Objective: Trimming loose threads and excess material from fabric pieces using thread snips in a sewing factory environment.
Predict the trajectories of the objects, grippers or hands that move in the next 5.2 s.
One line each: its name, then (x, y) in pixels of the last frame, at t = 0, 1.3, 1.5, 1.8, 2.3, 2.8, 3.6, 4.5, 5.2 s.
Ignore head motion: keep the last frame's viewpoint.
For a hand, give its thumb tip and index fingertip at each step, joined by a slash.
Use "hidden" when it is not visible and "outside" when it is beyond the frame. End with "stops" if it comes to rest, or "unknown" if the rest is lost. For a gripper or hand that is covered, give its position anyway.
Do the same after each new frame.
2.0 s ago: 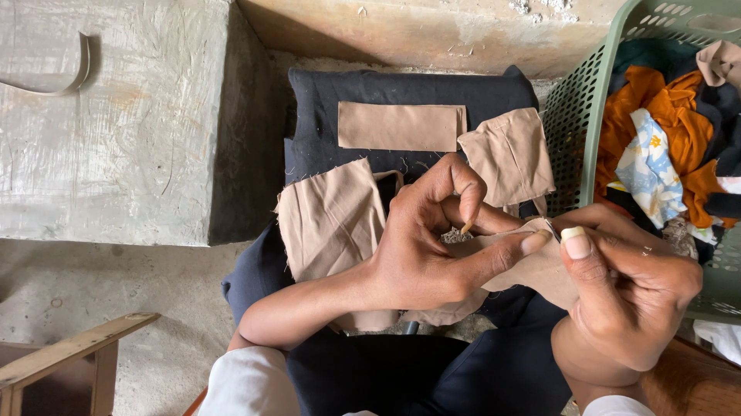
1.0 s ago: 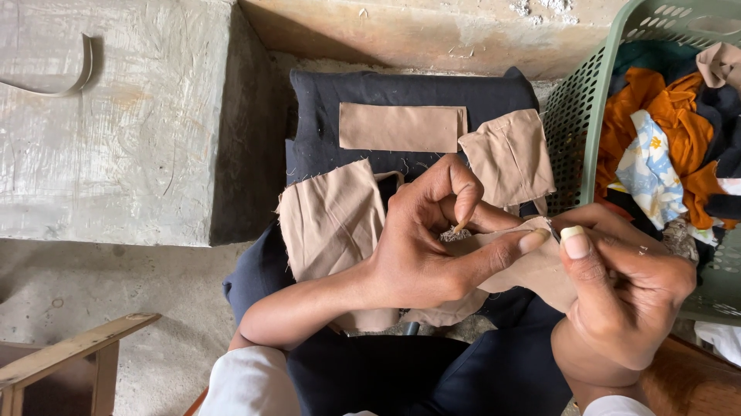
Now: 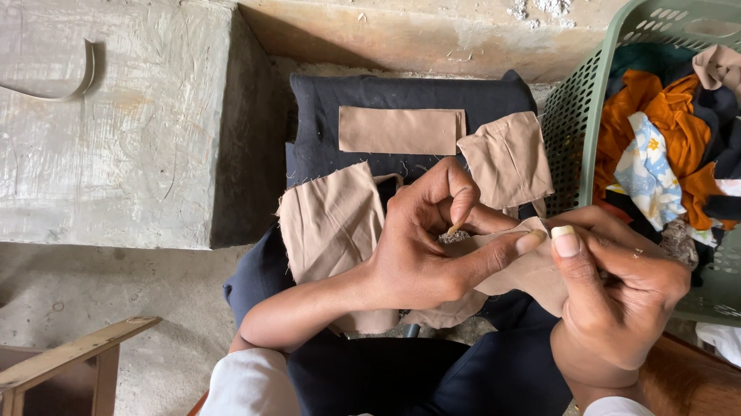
creased beige fabric strip: (524, 270) (524, 269) (523, 246) (515, 230) (495, 243) (465, 292) (438, 285) (468, 105) (485, 117)
metal thread snips: hidden (635, 220) (635, 225) (654, 214) (639, 249) (563, 301) (490, 283) (550, 92) (571, 107)
left hand: (530, 239)/(454, 228) (527, 237)/(475, 223) (514, 219)/(484, 205) (512, 212)/(492, 120) (435, 266)/(395, 259) (427, 315)/(418, 310) (424, 272)/(429, 284) (408, 93)/(407, 90) (409, 132)/(401, 112)
right hand: (557, 225)/(532, 237) (600, 208)/(579, 222) (549, 247)/(561, 193) (562, 203)/(570, 197) (571, 240)/(583, 231) (511, 301)/(515, 286) (454, 290)/(455, 261) (527, 94)/(528, 93) (545, 103)/(546, 102)

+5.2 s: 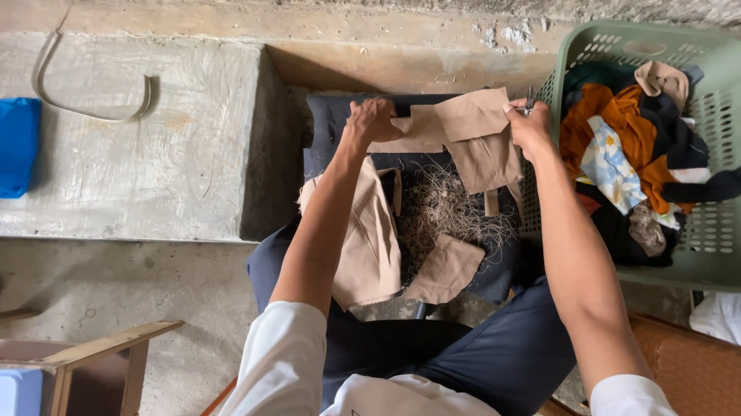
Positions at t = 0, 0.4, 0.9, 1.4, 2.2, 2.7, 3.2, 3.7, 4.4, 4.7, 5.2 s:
creased beige fabric strip: (461, 117) (455, 102) (437, 126) stops
stack of beige fabric rectangles: (399, 135) (389, 133) (324, 152) (261, 236) (279, 368) outside (376, 319) (417, 341) (468, 342) (471, 286) (433, 294)
metal thread snips: (528, 105) (526, 83) (494, 107) (425, 145) (487, 203) (514, 195) (516, 215) (486, 247) (488, 237) (524, 169) (499, 192)
left hand: (401, 132)/(393, 117) (386, 117)/(390, 114) (326, 127)/(333, 119) (342, 153)/(346, 130) (379, 190)/(386, 169) (386, 207)/(391, 181) (382, 179)/(386, 160) (411, 201)/(420, 185) (445, 210)/(449, 179) (441, 229)/(437, 197) (430, 215)/(426, 225)
right hand: (507, 103)/(509, 103) (500, 84)/(502, 85) (480, 123)/(488, 119) (395, 157)/(392, 154) (439, 203)/(457, 173) (471, 191)/(470, 195) (467, 214)/(495, 186) (466, 204)/(467, 196) (510, 200)/(471, 224) (471, 168)/(484, 174) (443, 196)/(446, 199)

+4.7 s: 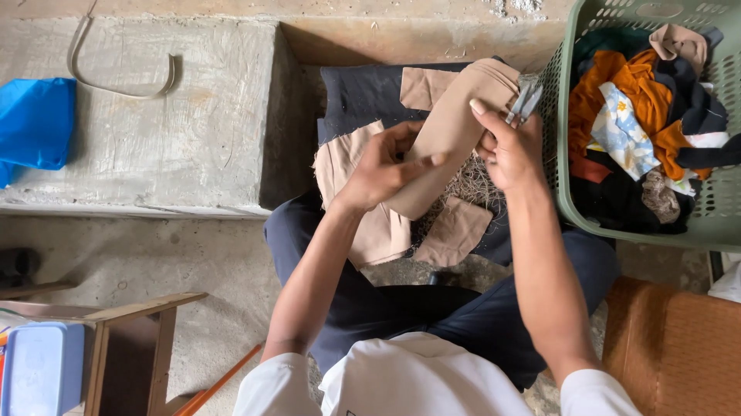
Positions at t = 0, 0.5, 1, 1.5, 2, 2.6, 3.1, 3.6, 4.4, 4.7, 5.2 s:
stack of beige fabric rectangles: (452, 133) (427, 132) (417, 136) (392, 127) (364, 81) (351, 83) stops
metal thread snips: (522, 105) (495, 118) (481, 128) (472, 135) (409, 80) (387, 77) (388, 77) (403, 80) (435, 130) (447, 132) (462, 152)
left hand: (442, 160)/(439, 134) (433, 154)/(430, 165) (411, 103)/(425, 125) (397, 109)/(402, 127) (367, 70)/(362, 75) (346, 90)/(344, 85) (345, 94)/(346, 86) (347, 99)/(342, 95) (408, 187)/(404, 160) (426, 222)/(422, 205) (314, 158)/(312, 156)
right hand: (472, 108)/(484, 115) (443, 127)/(446, 129) (455, 154)/(424, 148) (441, 143)/(432, 121) (384, 88)/(387, 91) (374, 92)/(381, 86) (376, 89)/(381, 88) (386, 88)/(389, 92) (412, 133)/(413, 135) (419, 134)/(420, 133) (432, 155)/(434, 155)

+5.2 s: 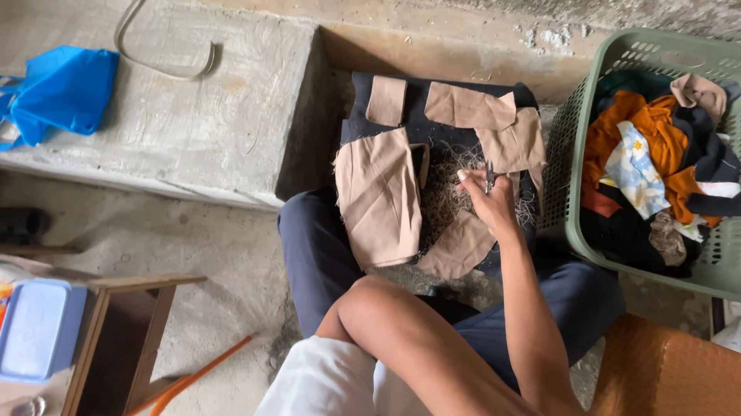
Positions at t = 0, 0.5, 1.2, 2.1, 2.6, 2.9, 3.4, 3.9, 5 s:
frayed beige fabric panel: (459, 246) (459, 246) (459, 246) (475, 247) (472, 256) (487, 244) (520, 232) (540, 226) (545, 201)
metal thread snips: (489, 177) (491, 188) (500, 194) (511, 272) (506, 278) (535, 235) (557, 192) (590, 180) (609, 161)
left hand: (346, 165)/(344, 163) (380, 287)/(372, 291) (396, 240)/(405, 243) (456, 257)/(447, 234) (450, 241)/(447, 241) (452, 228)/(459, 218) (486, 230)/(501, 202) (467, 229)/(473, 218) (499, 226)/(474, 183)
right hand: (459, 177)/(460, 177) (460, 188)/(461, 188) (483, 193)/(498, 189) (487, 265)/(489, 273) (482, 266)/(484, 272) (497, 228)/(500, 228) (525, 205)/(519, 199) (552, 187)/(539, 181) (564, 163)/(557, 157)

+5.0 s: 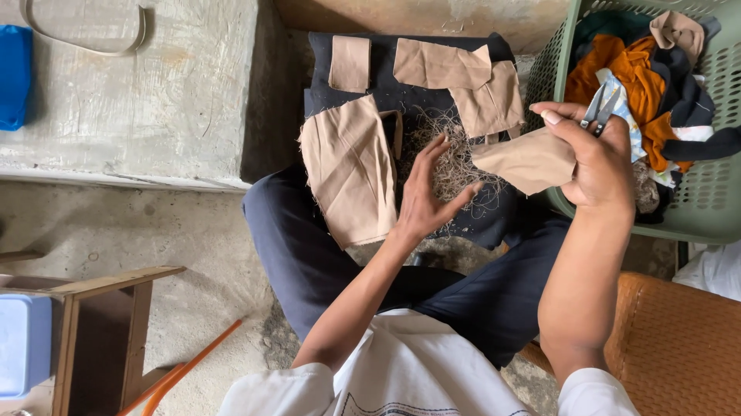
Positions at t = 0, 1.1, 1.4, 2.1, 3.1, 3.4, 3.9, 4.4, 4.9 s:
frayed beige fabric panel: (527, 161) (506, 154) (492, 140) (517, 143) (474, 201) (502, 156) (524, 179) (503, 191) (477, 156)
metal thread snips: (597, 112) (580, 122) (571, 156) (610, 150) (604, 176) (620, 174) (593, 180) (630, 168) (589, 128)
left hand: (479, 189)/(451, 144) (480, 160)/(482, 128) (476, 142)/(475, 147) (470, 155)/(451, 181) (496, 156)/(441, 178) (483, 161)/(493, 138) (484, 214)/(500, 132) (455, 207)/(468, 211) (471, 157)/(433, 187)
right hand: (548, 117)/(540, 111) (541, 118)/(527, 112) (550, 131)/(540, 151) (560, 135)/(587, 166) (544, 167)/(545, 176) (575, 160)/(557, 168) (535, 182)/(540, 187) (576, 168)/(577, 166) (581, 102)/(551, 108)

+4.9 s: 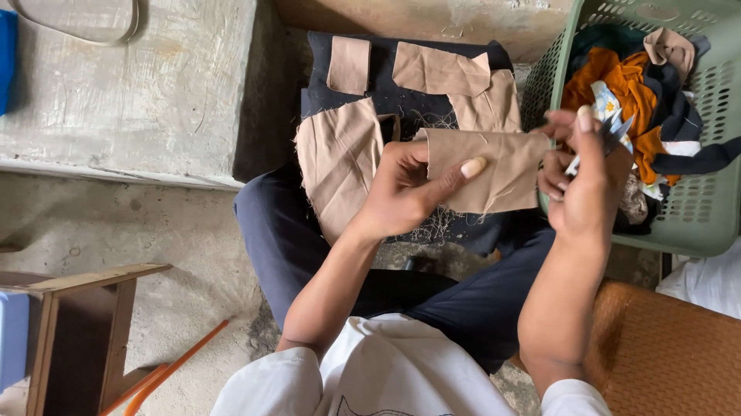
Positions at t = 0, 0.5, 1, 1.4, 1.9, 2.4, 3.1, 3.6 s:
frayed beige fabric panel: (486, 170) (489, 152) (481, 142) (491, 146) (482, 145) (409, 141) (343, 169) (345, 142)
metal thread snips: (596, 144) (568, 202) (605, 198) (617, 193) (607, 186) hidden hidden (472, 196)
left hand: (478, 169)/(438, 197) (482, 166)/(424, 202) (475, 162)/(418, 202) (483, 173)/(447, 208) (475, 170)/(441, 207) (420, 179)/(413, 168) (341, 185)/(321, 168) (391, 196)/(388, 189)
right hand: (586, 117)/(554, 121) (495, 174)/(511, 216) (561, 176)/(556, 192) (570, 160)/(565, 180) (562, 160)/(557, 167) (479, 164)/(465, 189) (478, 196)/(490, 190) (704, 317)/(707, 310)

